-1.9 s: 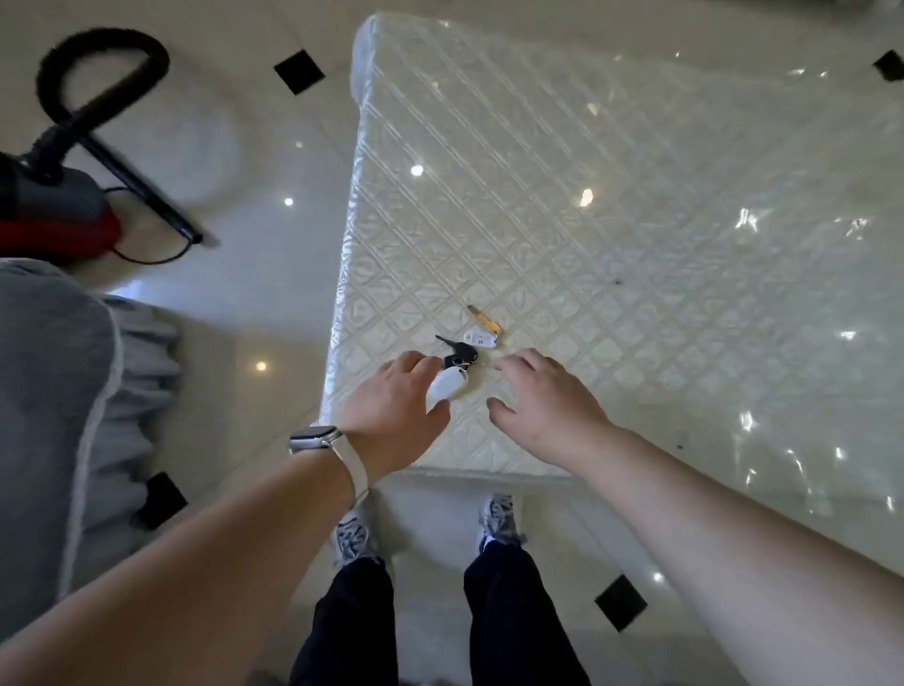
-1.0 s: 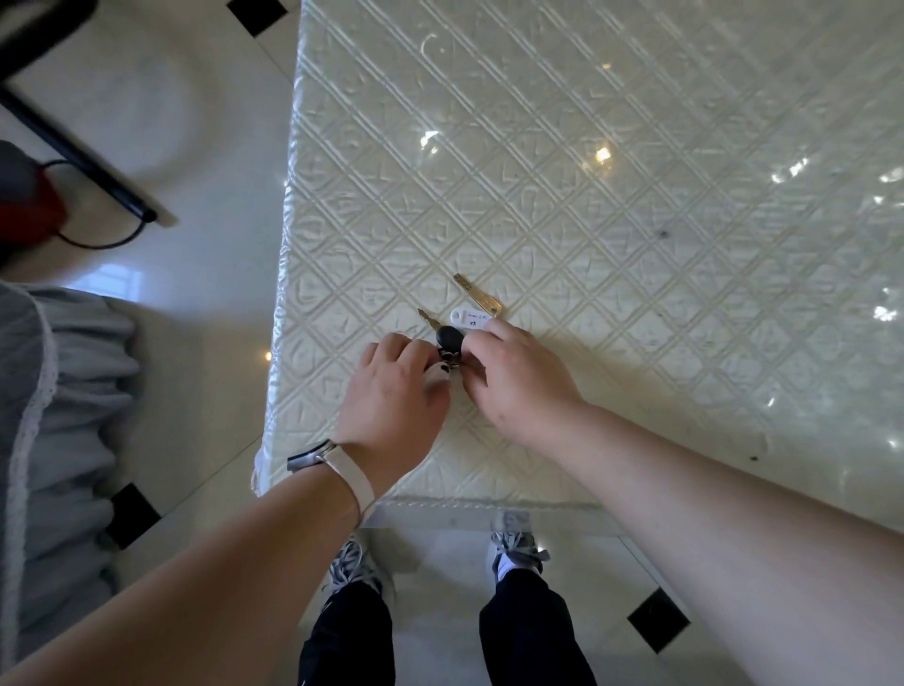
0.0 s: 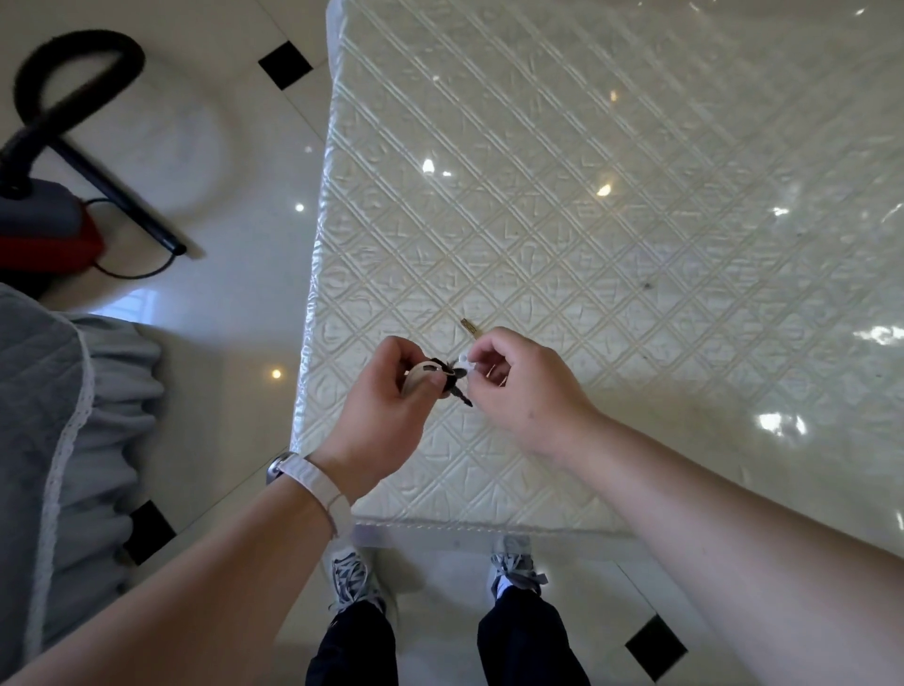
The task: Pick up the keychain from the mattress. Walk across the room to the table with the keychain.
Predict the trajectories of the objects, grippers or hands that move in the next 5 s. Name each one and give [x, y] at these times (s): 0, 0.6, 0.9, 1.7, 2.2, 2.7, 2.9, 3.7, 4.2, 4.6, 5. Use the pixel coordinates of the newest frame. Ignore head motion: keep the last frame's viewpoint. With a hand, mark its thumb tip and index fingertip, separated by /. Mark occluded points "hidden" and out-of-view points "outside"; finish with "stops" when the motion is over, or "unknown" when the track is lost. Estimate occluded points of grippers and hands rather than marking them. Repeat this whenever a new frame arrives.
black keys with white oval fob: [435, 378] [410, 366] [415, 361] [424, 365] [522, 358] hidden hidden hidden hidden hidden hidden
brass keys with small white tag: [472, 334] [478, 348] [470, 357] [508, 340] [777, 332] hidden hidden hidden hidden hidden hidden
left hand: [440, 370]/[426, 370] [411, 366]/[407, 333] [420, 364]/[424, 351] [427, 348]/[421, 346] [569, 278]/[528, 280] unknown
right hand: [469, 373]/[470, 368] [463, 369]/[485, 337] [473, 364]/[485, 353] [493, 341]/[519, 370] [718, 324]/[698, 403] unknown

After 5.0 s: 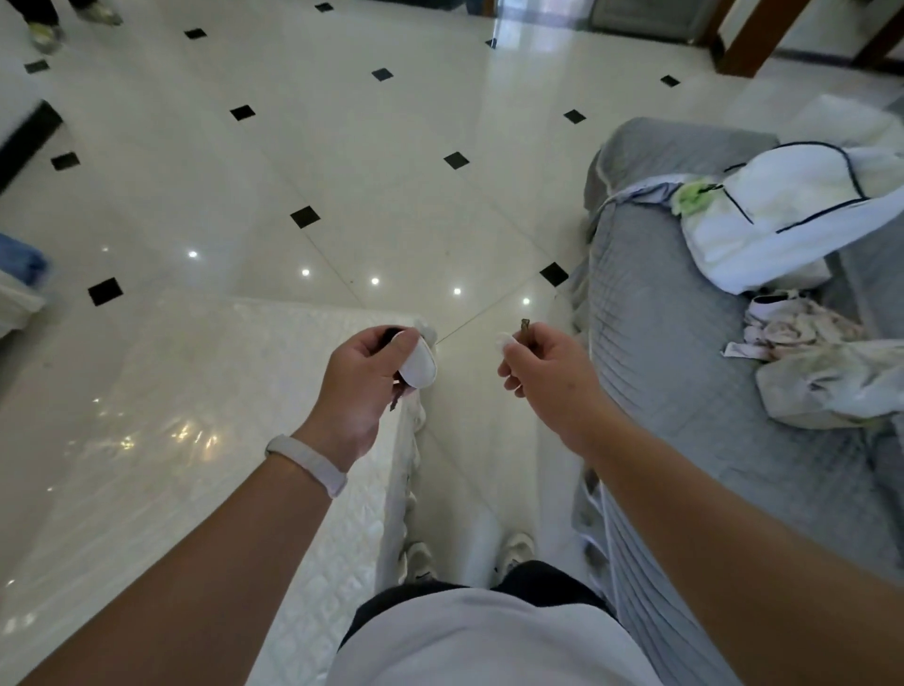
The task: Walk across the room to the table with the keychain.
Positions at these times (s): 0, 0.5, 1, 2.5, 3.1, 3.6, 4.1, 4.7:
black keys with white oval fob: [412, 359] [474, 264] [559, 155] [424, 3] outside outside outside outside
brass keys with small white tag: [517, 335] [557, 252] [630, 148] outside outside outside outside outside
left hand: [410, 335]/[417, 339] [476, 241]/[483, 247] [562, 132]/[565, 139] outside outside outside outside outside
right hand: [502, 340]/[505, 361] [545, 253]/[544, 277] [620, 145]/[615, 171] outside outside outside outside outside

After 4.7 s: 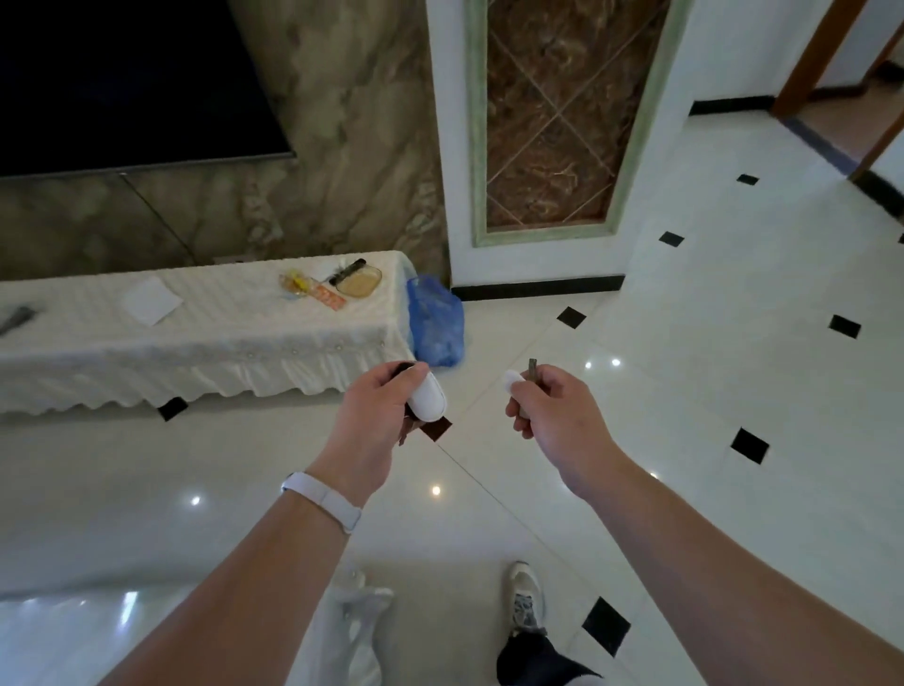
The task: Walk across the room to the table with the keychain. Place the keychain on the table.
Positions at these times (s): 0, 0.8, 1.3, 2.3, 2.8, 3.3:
black keys with white oval fob: [422, 395] [334, 239] [280, 194] [314, 201] [343, 262] [353, 282]
brass keys with small white tag: [524, 376] [397, 220] [336, 184] [354, 190] [361, 251] [364, 276]
left hand: [424, 364]/[429, 369] [329, 221]/[335, 224] [279, 180]/[283, 180] [312, 192]/[315, 196] [341, 255]/[343, 259] [350, 280]/[351, 281]
right hand: [507, 377]/[514, 399] [390, 222]/[395, 236] [335, 188]/[336, 194] [351, 192]/[355, 199] [357, 253]/[365, 259] [362, 279]/[365, 279]

